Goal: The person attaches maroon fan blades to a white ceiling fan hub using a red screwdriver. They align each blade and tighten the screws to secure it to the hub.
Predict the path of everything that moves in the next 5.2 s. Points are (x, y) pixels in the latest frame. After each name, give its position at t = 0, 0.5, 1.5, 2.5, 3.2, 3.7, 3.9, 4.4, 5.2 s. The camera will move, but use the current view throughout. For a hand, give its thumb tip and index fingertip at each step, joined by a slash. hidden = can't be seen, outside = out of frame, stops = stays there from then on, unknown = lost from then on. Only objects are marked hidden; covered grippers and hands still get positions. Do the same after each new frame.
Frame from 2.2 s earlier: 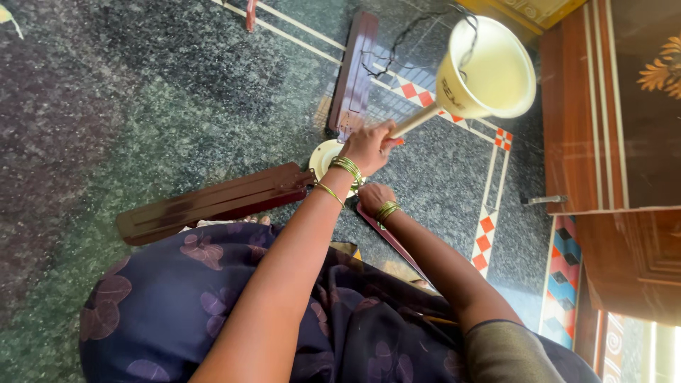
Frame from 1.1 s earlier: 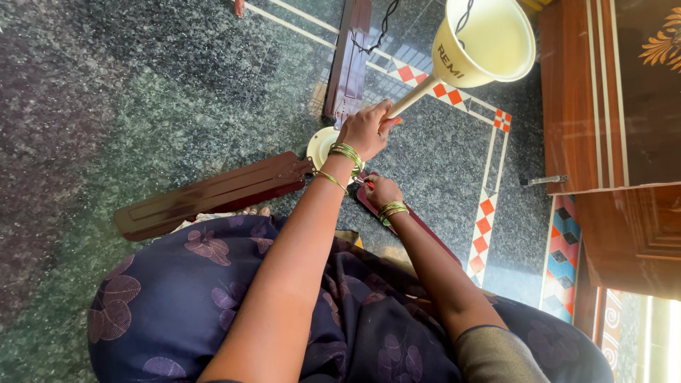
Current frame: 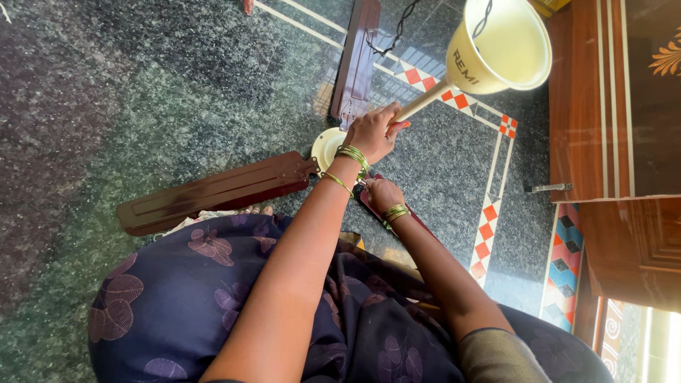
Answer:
red screwdriver: (366, 184) hidden hidden hidden (376, 184) (382, 177) (382, 176) (376, 178) (381, 185)
left hand: (397, 128)/(398, 104) (395, 128)/(390, 121) (358, 158)/(353, 136) (359, 157)/(352, 136) (362, 158)/(353, 138) (362, 158)/(354, 138) (363, 158)/(352, 138) (363, 162)/(336, 134) (362, 161)/(336, 135)
right hand: (369, 190)/(371, 191) (363, 183)/(368, 184) (367, 186)/(366, 182) (367, 185)/(369, 190) (365, 186)/(370, 189) (375, 180)/(376, 174) (376, 180)/(377, 173) (377, 177)/(381, 184) (373, 186)/(375, 182)

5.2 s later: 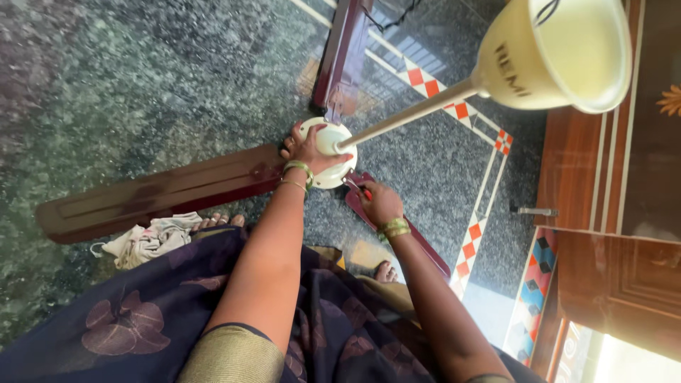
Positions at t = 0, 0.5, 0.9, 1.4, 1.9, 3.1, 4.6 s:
red screwdriver: (366, 194) (361, 191) (357, 191) (354, 187) (353, 192) (341, 235) (340, 227)
left hand: (349, 165)/(324, 131) (349, 163)/(324, 129) (349, 165)/(324, 130) (349, 165)/(324, 128) (346, 165)/(322, 128) (347, 168)/(320, 134) (327, 174)/(302, 130)
right hand: (357, 194)/(360, 189) (354, 194)/(356, 187) (359, 195)/(354, 187) (357, 192)/(357, 195) (349, 188)/(349, 188) (341, 236)/(347, 232) (344, 241)/(351, 228)

